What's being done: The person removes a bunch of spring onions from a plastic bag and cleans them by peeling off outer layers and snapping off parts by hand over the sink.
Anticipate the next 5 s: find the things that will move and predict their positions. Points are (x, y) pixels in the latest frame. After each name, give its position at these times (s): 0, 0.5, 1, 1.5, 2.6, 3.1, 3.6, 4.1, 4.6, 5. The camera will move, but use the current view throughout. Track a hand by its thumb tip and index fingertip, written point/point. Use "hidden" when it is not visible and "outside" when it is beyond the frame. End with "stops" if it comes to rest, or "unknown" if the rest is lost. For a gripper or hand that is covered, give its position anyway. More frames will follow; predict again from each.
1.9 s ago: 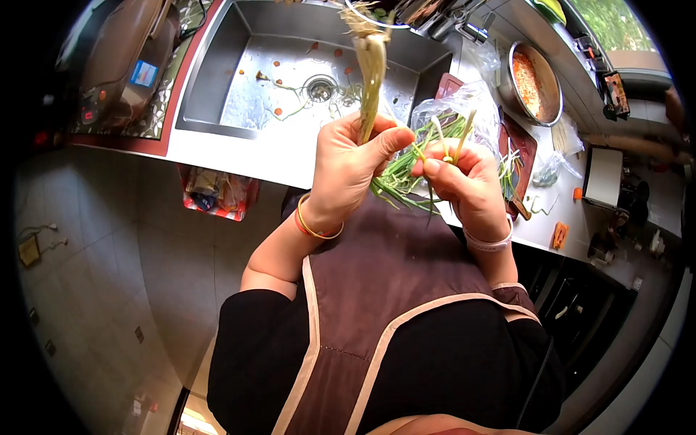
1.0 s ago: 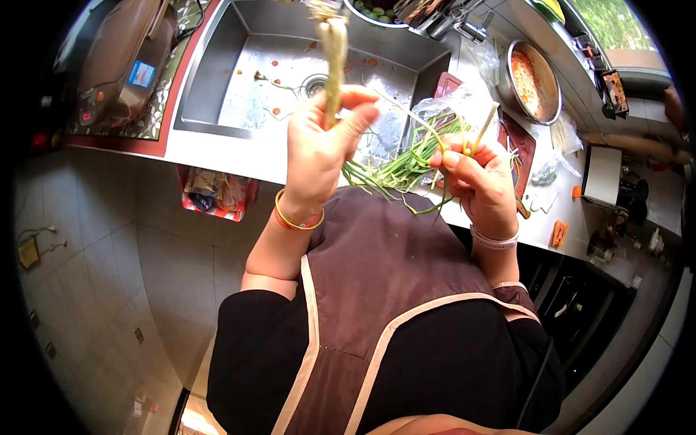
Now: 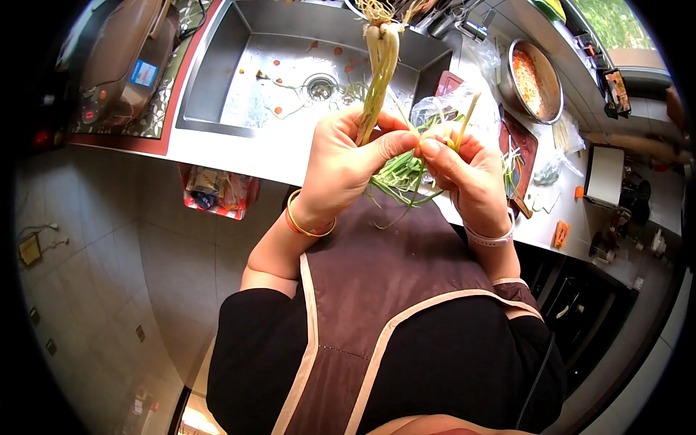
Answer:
bunch of spring onions with roots: (372, 107) (316, 84) (279, 69) (299, 84) (381, 104) (482, 138) (461, 128) (404, 126) (359, 136) (339, 120)
single spring onion: (421, 141) (436, 142) (443, 138) (530, 193) hidden hidden hidden hidden hidden hidden
left hand: (411, 140)/(409, 131) (350, 86)/(358, 84) (308, 62)/(311, 63) (315, 78)/(310, 78) (378, 109)/(383, 103) (346, 157)/(342, 167) (278, 111)/(273, 107) (349, 96)/(343, 84) (364, 123)/(367, 124) (323, 119)/(323, 127)
right hand: (428, 143)/(421, 146) (442, 138)/(435, 150) (447, 137)/(443, 145) (541, 178)/(539, 184) (382, 111)/(381, 109) (491, 127)/(482, 132) (469, 129)/(454, 129) (409, 121)/(399, 121) (386, 129)/(385, 136) (409, 121)/(410, 128)

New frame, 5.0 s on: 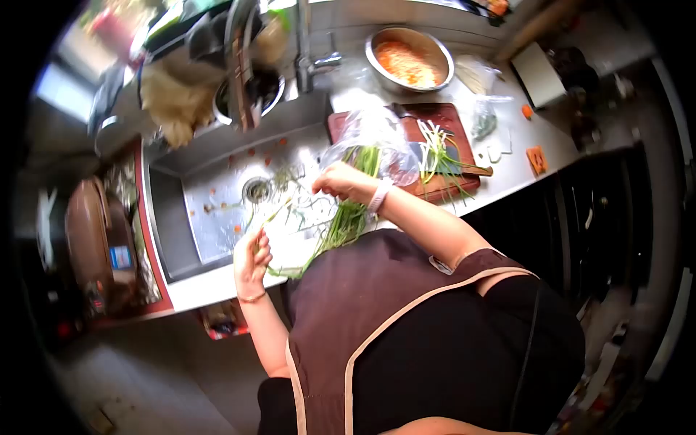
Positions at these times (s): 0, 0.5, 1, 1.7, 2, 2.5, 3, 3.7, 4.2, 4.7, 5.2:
bunch of spring onions with roots: (264, 223) (227, 233) (254, 223) (245, 246) (238, 241) (269, 227) (260, 231) (247, 244) (240, 253) (234, 253) (243, 251)
single spring onion: hidden (338, 168) (290, 203) (280, 236) (277, 240) (289, 225) (283, 224) (274, 239) (270, 248) (261, 252) (275, 249)
left hand: (256, 228)/(259, 234) (223, 234)/(227, 236) (255, 211)/(268, 221) (270, 238)/(273, 226) (260, 236)/(264, 227) (283, 218)/(285, 224) (280, 227)/(278, 229) (272, 242)/(267, 246) (267, 254)/(263, 257) (262, 253)/(258, 255) (276, 255)/(270, 256)
right hand: (314, 188)/(319, 192) (328, 157)/(334, 161) (295, 208)/(291, 210) (290, 232)/(286, 243) (290, 243)/(283, 249) (283, 211)/(292, 220) (293, 178)/(294, 186) (309, 137)/(310, 144) (318, 118)/(311, 125) (304, 149)/(304, 159) (273, 201)/(273, 206)

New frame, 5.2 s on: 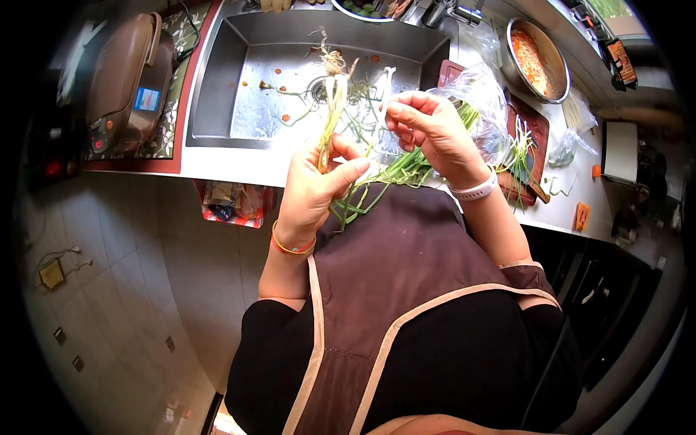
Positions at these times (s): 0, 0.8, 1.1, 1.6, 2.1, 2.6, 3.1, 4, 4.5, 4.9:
bunch of spring onions with roots: (326, 139) (324, 137) (321, 136) (320, 143) (314, 152) (314, 149) (302, 140) (324, 129) (343, 108) (414, 131)
single spring onion: (367, 156) (368, 154) (364, 153) (372, 161) (373, 166) (370, 165) (352, 153) (502, 157) (546, 153) (499, 139)
left hand: (366, 163)/(356, 160) (363, 155)/(362, 157) (357, 150)/(362, 153) (371, 163)/(366, 158) (368, 172)/(361, 162) (364, 171)/(357, 161) (346, 154)/(343, 152) (310, 106)/(350, 120) (353, 106)/(370, 113) (439, 144)/(446, 137)
right hand: (395, 103)/(385, 108) (448, 90)/(434, 93) (440, 92)/(424, 78) (419, 120)/(409, 119) (420, 127)/(417, 131) (440, 123)/(441, 133) (407, 98)/(405, 94) (537, 117)/(526, 119) (586, 104)/(573, 97) (555, 83)/(538, 76)

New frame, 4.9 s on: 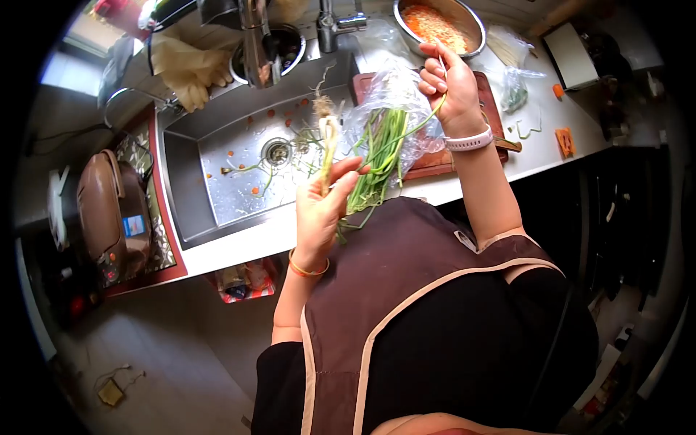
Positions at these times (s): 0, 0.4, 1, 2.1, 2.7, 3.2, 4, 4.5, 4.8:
bunch of spring onions with roots: (325, 174) (331, 182) (273, 184) (304, 185) (305, 186) (310, 154) (315, 165) (314, 175) (315, 179)
single spring onion: (408, 135) (403, 128) (455, 125) hidden hidden hidden hidden hidden hidden
left hand: (350, 174)/(357, 162) (339, 196)/(354, 190) (265, 173)/(285, 170) (289, 190)/(291, 184) (295, 183)/(298, 181) (278, 188)/(286, 184) (260, 192)/(268, 181) (286, 199)/(293, 187) (270, 197)/(276, 197)
right hand: (441, 42)/(421, 48) (437, 52)/(416, 58) (457, 83)/(469, 86) (310, 192)/(313, 190) (304, 190)/(306, 193) (312, 152)/(313, 163) (308, 183)/(305, 181) (300, 195)/(300, 201) (304, 201)/(301, 204)

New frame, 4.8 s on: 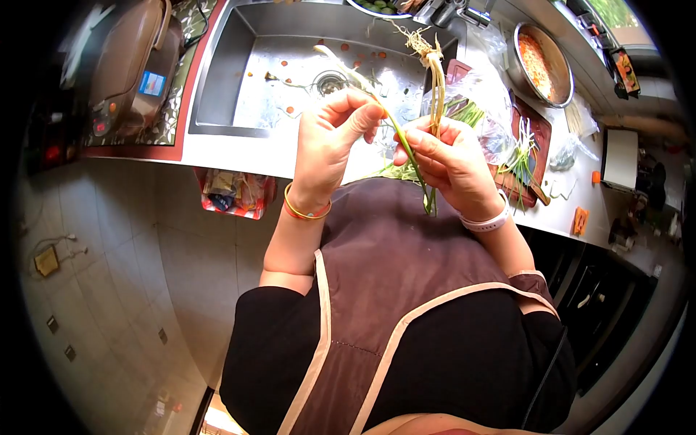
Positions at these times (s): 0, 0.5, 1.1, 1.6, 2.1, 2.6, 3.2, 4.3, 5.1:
bunch of spring onions with roots: (436, 120) (452, 117) (483, 97) (489, 76) (474, 63) (442, 60) (454, 67) (452, 131) (455, 114)
single spring onion: (394, 122) (408, 123) (391, 155) (357, 168) (349, 160) (353, 144) (356, 126) (429, 148) (436, 119)
left hand: (378, 108)/(381, 113) (402, 130)/(405, 114) (392, 157)/(402, 120) (360, 176)/(377, 134) (349, 167)/(360, 127) (354, 152)/(358, 115) (361, 133)/(353, 90) (388, 98)/(398, 79) (340, 88)/(354, 80)
right hand: (414, 133)/(400, 135) (420, 127)/(409, 125) (469, 92)/(461, 103) (493, 58)/(485, 61) (477, 43)/(473, 48) (436, 44)/(436, 44) (435, 57)/(433, 56) (436, 154)/(429, 163) (444, 123)/(437, 132)

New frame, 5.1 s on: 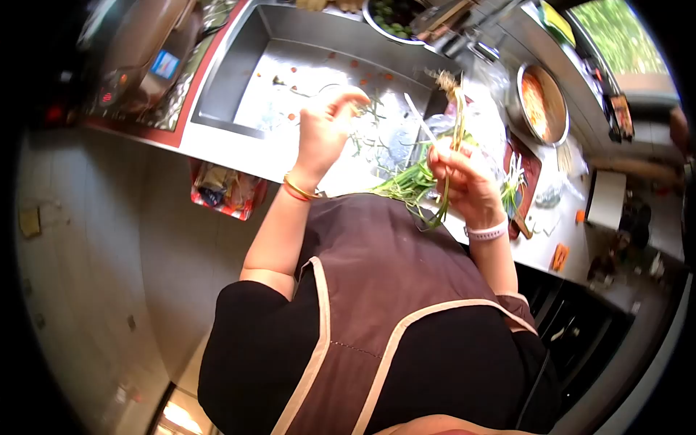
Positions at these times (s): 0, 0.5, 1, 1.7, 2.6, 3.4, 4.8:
bunch of spring onions with roots: (456, 144) (559, 137) (553, 160) (566, 205) (428, 148) (401, 146) (437, 151)
single spring onion: (437, 147) (544, 144) (528, 152) (546, 212) hidden hidden hidden
left hand: (351, 104)/(365, 98) (437, 131)/(453, 120) (450, 190)/(465, 189) (334, 108)/(330, 100) (416, 150)/(418, 139) (395, 148)/(391, 149) (331, 100)/(322, 96)
right hand: (444, 151)/(436, 158) (568, 121)/(558, 113) (574, 137)/(564, 127) (556, 183)/(553, 188) (435, 148)/(420, 140) (409, 158)/(403, 158) (446, 159)/(431, 163)

